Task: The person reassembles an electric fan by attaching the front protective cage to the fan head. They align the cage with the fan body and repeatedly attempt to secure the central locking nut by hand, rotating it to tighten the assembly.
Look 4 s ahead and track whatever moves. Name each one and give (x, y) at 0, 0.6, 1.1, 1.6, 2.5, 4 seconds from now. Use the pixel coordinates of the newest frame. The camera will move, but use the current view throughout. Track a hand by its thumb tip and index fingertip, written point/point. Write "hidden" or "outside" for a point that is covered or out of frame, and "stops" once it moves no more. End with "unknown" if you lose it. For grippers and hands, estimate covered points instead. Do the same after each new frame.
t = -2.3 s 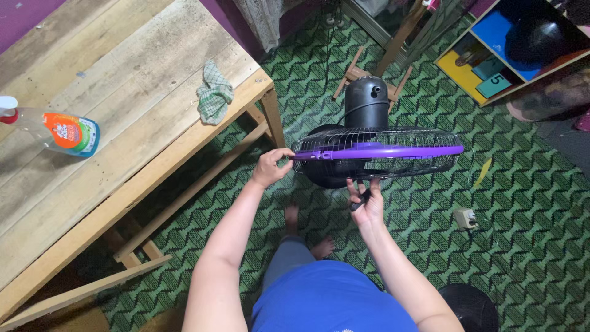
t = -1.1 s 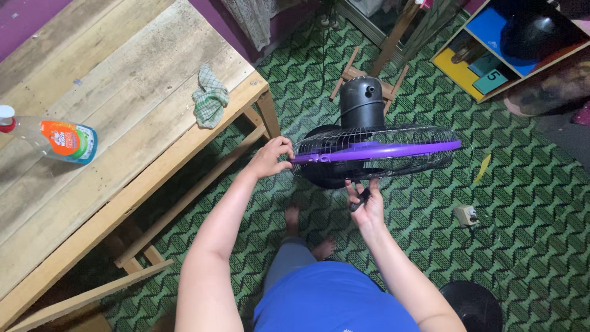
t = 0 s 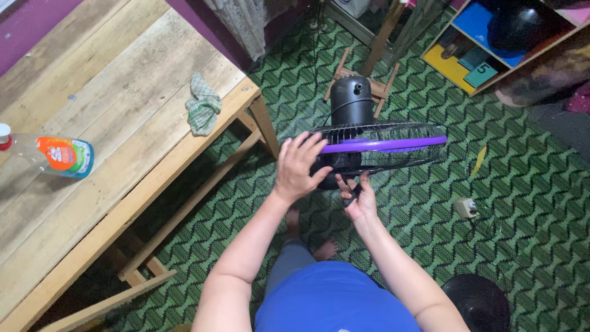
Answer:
left hand: (329, 170)/(322, 143) (362, 164)/(358, 145) (363, 159)/(359, 147) (354, 165)/(352, 147) (340, 154)/(346, 144) (340, 163)/(344, 150)
right hand: (368, 173)/(357, 171) (358, 175)/(355, 175) (356, 176)/(356, 174) (360, 174)/(354, 170) stops

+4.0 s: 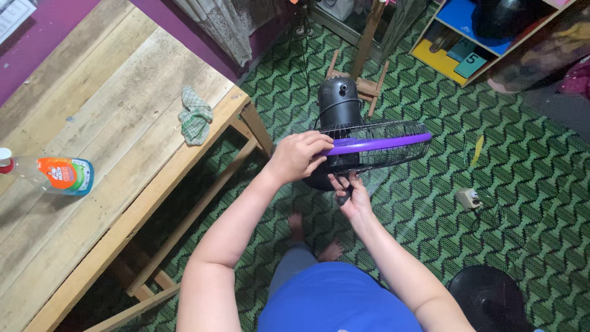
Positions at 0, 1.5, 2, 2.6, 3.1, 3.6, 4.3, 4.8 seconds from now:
purple-rimmed wire fan cage: (351, 148) (355, 148) (353, 149) (353, 149) (351, 149) (353, 148) (372, 145) (362, 149)
black-handled screwdriver: (345, 196) (345, 194) (343, 195) (341, 194) (339, 194) (343, 195) (419, 174) (435, 149)
left hand: (326, 160)/(328, 147) (343, 158)/(336, 146) (349, 162)/(349, 142) (353, 163)/(352, 141) (364, 169)/(363, 139) (386, 168)/(395, 133) (389, 166)/(397, 132) (396, 166)/(399, 132)
right hand: (353, 172)/(352, 172) (350, 172)/(350, 171) (348, 172)/(348, 170) (345, 171)/(346, 171) (343, 173)/(342, 168) (354, 168)/(347, 166) (415, 161)/(426, 150) (417, 157)/(424, 132)

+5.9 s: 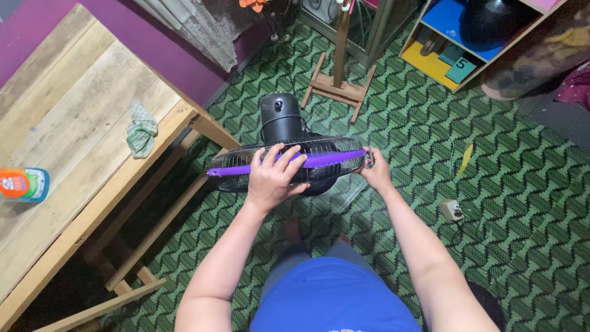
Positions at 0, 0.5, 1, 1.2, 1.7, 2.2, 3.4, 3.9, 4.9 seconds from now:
purple-rimmed wire fan cage: (287, 165) (276, 173) (269, 169) (272, 168) (280, 168) (278, 169) (281, 169) (249, 176) (250, 173)
black-handled screwdriver: (370, 159) (358, 162) (342, 166) (343, 168) (347, 172) (343, 175) (358, 181) (231, 179) (223, 174)
left hand: (305, 187)/(302, 156) (299, 194)/(299, 160) (227, 197)/(188, 163) (220, 197)/(200, 160) (227, 188)/(210, 166) (233, 187)/(210, 162) (235, 193)/(204, 168) (233, 196)/(204, 168) (231, 193)/(208, 166)
right hand: (353, 169)/(362, 150) (329, 187)/(340, 152) (326, 181)/(334, 149) (328, 183)/(336, 153) (330, 184)/(339, 153) (325, 185)/(337, 153) (340, 188)/(359, 157) (237, 182)/(224, 167) (222, 186)/(223, 170)

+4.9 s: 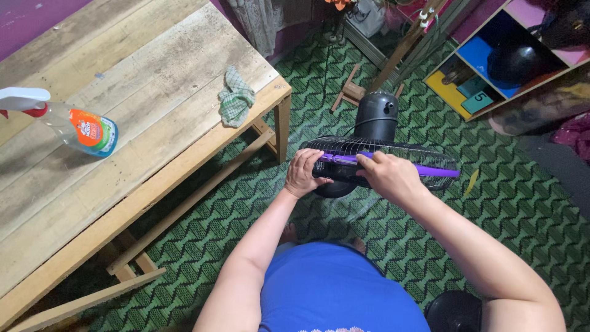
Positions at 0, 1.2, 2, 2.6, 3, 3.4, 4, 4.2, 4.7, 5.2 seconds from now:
right hand: (358, 173)/(361, 158) (369, 166)/(366, 158) (364, 168)/(370, 163) (362, 169)/(368, 161) (359, 176)/(368, 162) (356, 165)/(371, 165) (356, 164)/(373, 165) (357, 171)/(368, 158) (355, 166)/(372, 162) (358, 166)/(367, 163)

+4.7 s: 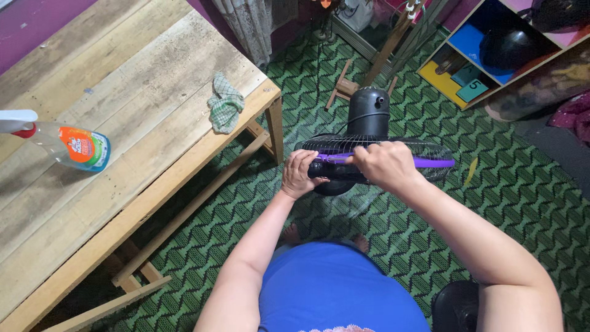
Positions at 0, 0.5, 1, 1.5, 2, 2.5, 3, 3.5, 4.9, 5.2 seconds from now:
black-handled screwdriver: (348, 160) (347, 158) (351, 161) (428, 149) (442, 174) (437, 170) (453, 182) (450, 185) (448, 166) (455, 180)
right hand: (348, 163)/(365, 159) (351, 164)/(359, 160) (350, 173)/(355, 154) (431, 162)/(429, 142) (426, 178)/(433, 160) (425, 169)/(430, 163) (437, 177)/(445, 168) (441, 178)/(445, 175) (433, 173)/(439, 163) (436, 175)/(455, 166)

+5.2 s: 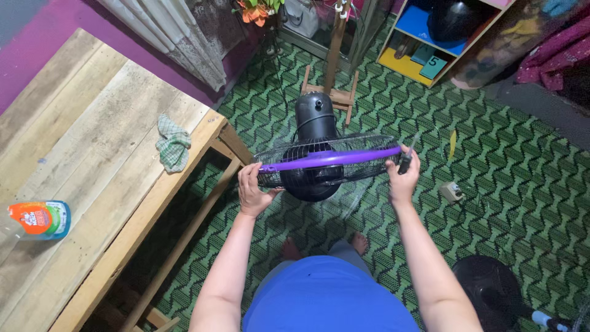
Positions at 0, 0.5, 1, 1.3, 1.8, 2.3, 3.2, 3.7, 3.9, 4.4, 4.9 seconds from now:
black-handled screwdriver: (406, 160) (388, 178) (383, 178) (379, 178) (379, 178) (377, 179) stops
left hand: (284, 187)/(259, 162) (285, 188)/(260, 163) (283, 189)/(259, 164) (280, 190)/(253, 160) (315, 175)/(309, 154) (315, 170)/(312, 158) (324, 172)/(311, 159) (323, 172)/(309, 161) (323, 173)/(307, 163) (319, 169)/(305, 162) (320, 173)/(303, 163)
right hand: (386, 160)/(403, 146) (396, 158)/(393, 163) (395, 156)/(385, 161) (391, 158)/(381, 161) (392, 159)/(381, 163) (391, 160)/(380, 165) stops

